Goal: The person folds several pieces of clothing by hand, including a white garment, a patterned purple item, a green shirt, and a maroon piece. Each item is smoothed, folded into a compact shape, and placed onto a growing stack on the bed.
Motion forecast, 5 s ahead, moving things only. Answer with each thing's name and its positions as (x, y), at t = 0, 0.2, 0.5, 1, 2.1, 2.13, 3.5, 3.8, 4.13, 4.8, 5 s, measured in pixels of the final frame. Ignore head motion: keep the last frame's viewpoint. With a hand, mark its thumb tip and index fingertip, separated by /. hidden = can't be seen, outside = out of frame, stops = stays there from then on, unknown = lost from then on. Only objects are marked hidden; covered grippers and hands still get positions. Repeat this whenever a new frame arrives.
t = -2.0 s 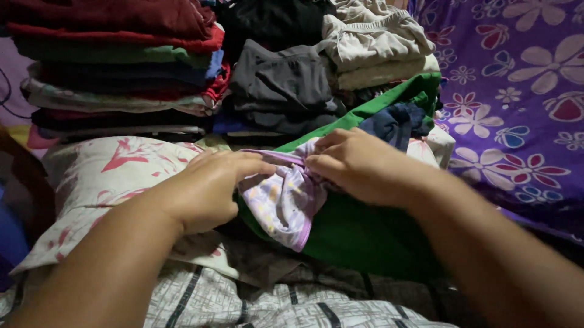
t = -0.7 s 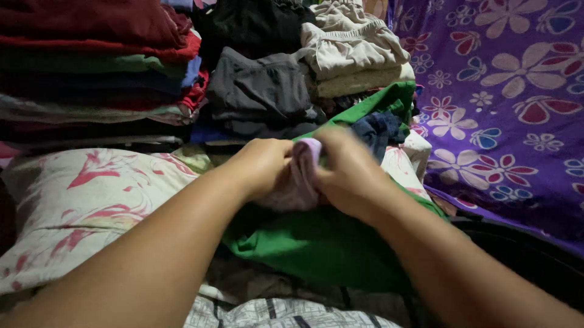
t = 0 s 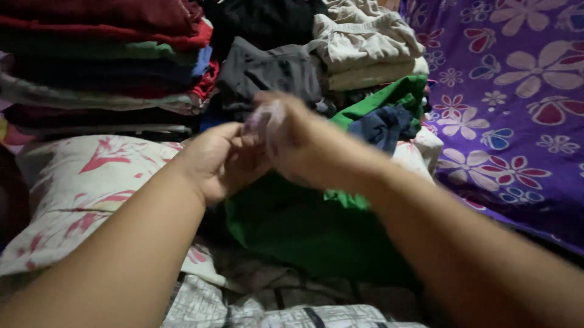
lilac patterned underwear: (276, 137) (275, 119) (279, 133) (276, 133) (290, 145) (292, 144) (273, 156) (258, 167) (260, 168) (277, 153) (265, 155)
left hand: (255, 135)/(266, 141) (275, 133)/(279, 117) (286, 157)/(276, 143) (241, 136)/(247, 141) (300, 160)/(300, 152) (300, 161)/(301, 152) (237, 141)/(252, 140) (218, 134)/(240, 130) (248, 124)/(268, 122) (265, 137)/(257, 165) (257, 139)/(252, 164)
right hand: (275, 156)/(257, 102) (268, 121)/(267, 90) (272, 125)/(269, 125) (302, 121)/(289, 119) (309, 124)/(293, 129) (314, 119)/(296, 126) (323, 130)/(283, 135) (286, 134)/(262, 148) (291, 137)/(272, 150) (315, 109)/(289, 123) (298, 122)/(285, 124)

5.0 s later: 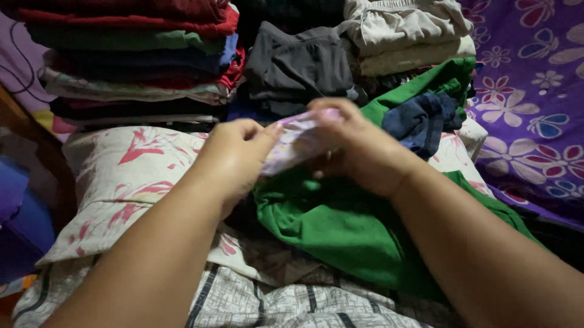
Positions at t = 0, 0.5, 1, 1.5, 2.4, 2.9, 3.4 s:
lilac patterned underwear: (297, 141) (362, 73) (343, 109) (370, 90) stops
green shirt: (358, 223) (362, 213) (365, 213) (356, 205) (299, 184) (252, 142) (174, 66)
left hand: (285, 125)/(278, 151) (300, 163)/(266, 140) (289, 187)/(290, 178) (259, 142)/(248, 135) (232, 41)/(250, 69) outside unknown
right hand: (327, 106)/(313, 109) (387, 82)/(378, 70) (350, 113)/(356, 97) (400, 103)/(396, 101) (282, 107)/(273, 112) (286, 120)/(287, 96) outside

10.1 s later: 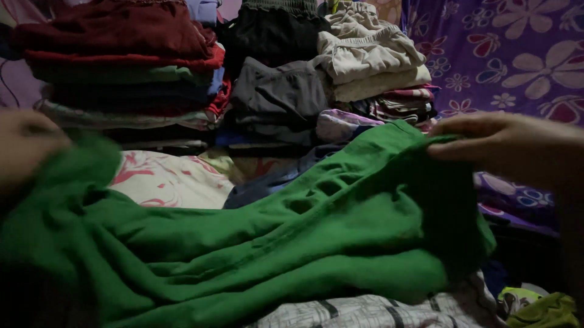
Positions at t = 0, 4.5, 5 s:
green shirt: (274, 241) (251, 191) (253, 202)
right hand: (444, 142)/(429, 145) (444, 216)/(439, 210) (447, 209)/(442, 206)

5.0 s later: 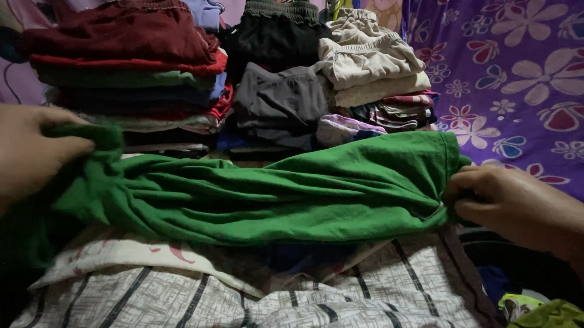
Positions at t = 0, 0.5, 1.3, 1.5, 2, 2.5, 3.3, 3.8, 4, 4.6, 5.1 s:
green shirt: (260, 200) (264, 199) (285, 222) (288, 207) (302, 129) (280, 238) (281, 229) (279, 232) (280, 231) (272, 219) (279, 217)
left hand: (81, 142)/(89, 135) (92, 141)/(109, 134) (150, 185)/(143, 181) (156, 172)/(147, 167) (108, 43)/(119, 52) (101, 205)/(94, 208) (97, 202)/(94, 207) (87, 210)/(89, 207) (109, 222)/(108, 216) (61, 151)/(62, 129) (74, 159)/(79, 165)
right hand: (453, 210)/(449, 208) (451, 208)/(449, 209) (527, 127)/(513, 123) (523, 122)/(511, 121) (568, 67)/(543, 64) (504, 187)/(498, 187) (460, 167)/(440, 164) (450, 167)/(428, 165) (450, 167)/(429, 165) (471, 154)/(450, 149) (477, 153)/(457, 151)

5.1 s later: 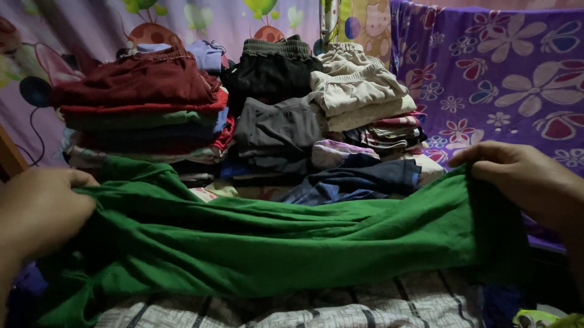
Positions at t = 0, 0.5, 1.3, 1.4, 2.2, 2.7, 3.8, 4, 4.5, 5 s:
green shirt: (283, 244) (269, 195) (254, 110) (239, 56) (258, 138) (264, 153) (263, 206) (265, 207) (262, 189) (272, 175)
left hand: (92, 201)/(97, 205) (78, 137)/(68, 125) (96, 43)/(116, 44) (79, 2)/(88, 4) (125, 69)/(138, 72) (60, 116)/(61, 126) (142, 160)/(158, 160) (154, 184)/(166, 169) (129, 172)/(137, 166) (246, 221)/(237, 203)
right hand: (473, 170)/(454, 168) (494, 110)/(487, 109) (448, 62)/(425, 55) (464, 33)/(444, 26) (440, 89)/(427, 95) (469, 129)/(458, 128) (197, 159)/(180, 146) (202, 151)/(185, 138) (245, 126)/(233, 119) (273, 107)/(262, 101)

